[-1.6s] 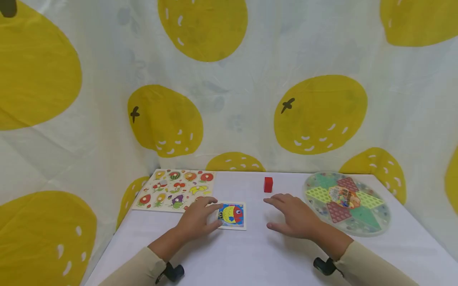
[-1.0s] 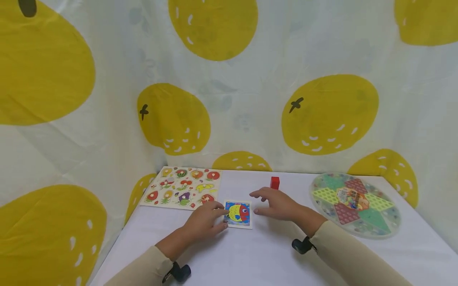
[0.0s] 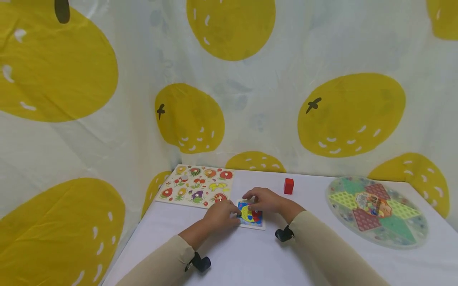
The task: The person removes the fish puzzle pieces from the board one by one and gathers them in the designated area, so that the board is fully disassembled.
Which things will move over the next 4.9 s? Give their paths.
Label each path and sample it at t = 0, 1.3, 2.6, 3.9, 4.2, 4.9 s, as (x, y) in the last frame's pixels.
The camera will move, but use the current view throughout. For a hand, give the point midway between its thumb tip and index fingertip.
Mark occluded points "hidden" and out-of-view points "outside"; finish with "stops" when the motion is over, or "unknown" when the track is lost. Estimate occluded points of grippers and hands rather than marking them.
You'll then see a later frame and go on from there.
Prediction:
blue and yellow corner puzzle piece: (243, 206) (243, 205) (241, 203) (271, 207) stops
right hand: (250, 206) (247, 207) (245, 201) (275, 204) stops

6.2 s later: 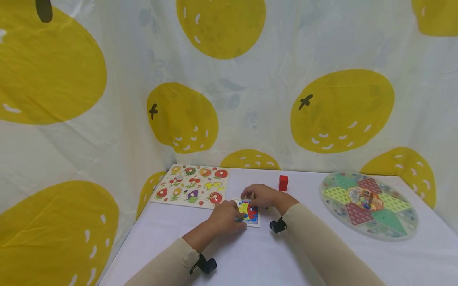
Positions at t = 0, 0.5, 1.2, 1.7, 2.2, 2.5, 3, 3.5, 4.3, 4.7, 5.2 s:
blue, yellow and red edge puzzle piece: (246, 204) (246, 204) (246, 204) (246, 204) (245, 205) (245, 205) (243, 203) (249, 201) (276, 204) stops
right hand: (249, 204) (248, 206) (249, 207) (249, 207) (248, 206) (248, 206) (246, 202) (252, 197) (279, 202) (280, 204) (269, 201)

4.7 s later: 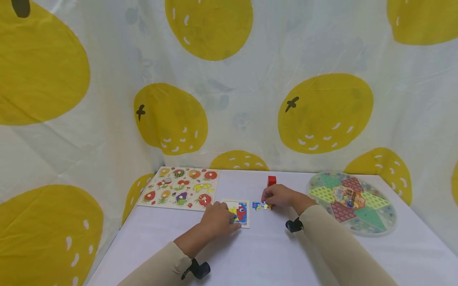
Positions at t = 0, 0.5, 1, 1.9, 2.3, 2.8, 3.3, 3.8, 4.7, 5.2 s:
blue and red corner puzzle piece: (243, 206) (243, 206) (243, 206) (243, 206) (243, 206) (243, 205) (243, 205) (242, 202) (277, 205) (280, 207)
right hand: (269, 204) (259, 201) (244, 207) (245, 210) (244, 211) (245, 210) (245, 211) (243, 206) (277, 204) (280, 205)

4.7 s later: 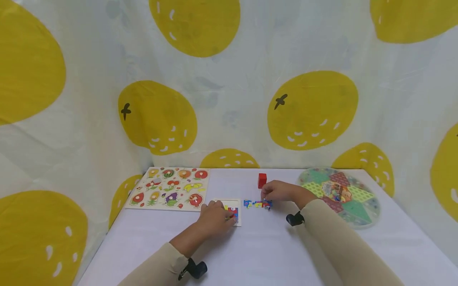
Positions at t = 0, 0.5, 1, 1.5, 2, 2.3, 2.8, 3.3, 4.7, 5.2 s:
left hand: (240, 221) (239, 222) (235, 226) (226, 229) stops
right hand: (268, 201) (271, 202) (255, 199) (224, 211) stops

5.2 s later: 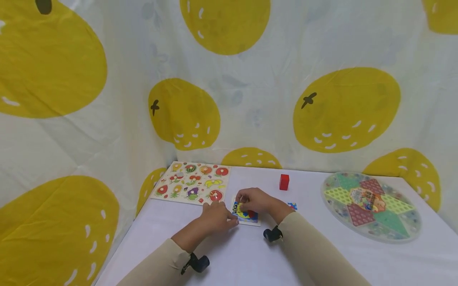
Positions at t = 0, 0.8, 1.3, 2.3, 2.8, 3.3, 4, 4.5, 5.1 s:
striped fish tail puzzle piece: (238, 207) (263, 210) (265, 211) stops
yellow fish body puzzle piece: (244, 210) (244, 210) (244, 210) (244, 210) (244, 210) (244, 209) (244, 208) (252, 206) (280, 215)
left hand: (242, 225) (243, 223) (248, 224) (250, 227) (250, 228) (250, 229) (250, 228) (251, 227) (252, 225)
right hand: (242, 208) (267, 210) (272, 214) (255, 209) (247, 213) (248, 213) (247, 209) (255, 203) (282, 211)

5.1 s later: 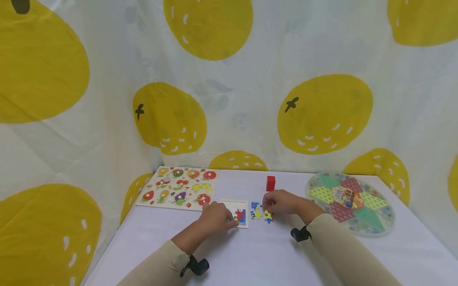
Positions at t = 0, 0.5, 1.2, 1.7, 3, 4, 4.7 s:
red fish head puzzle piece: (241, 214) (241, 214) (241, 214) (241, 214) (260, 211) (280, 216) (280, 219)
right hand: (269, 212) (269, 210) (245, 213) (243, 215) (263, 209) (283, 217) (253, 210)

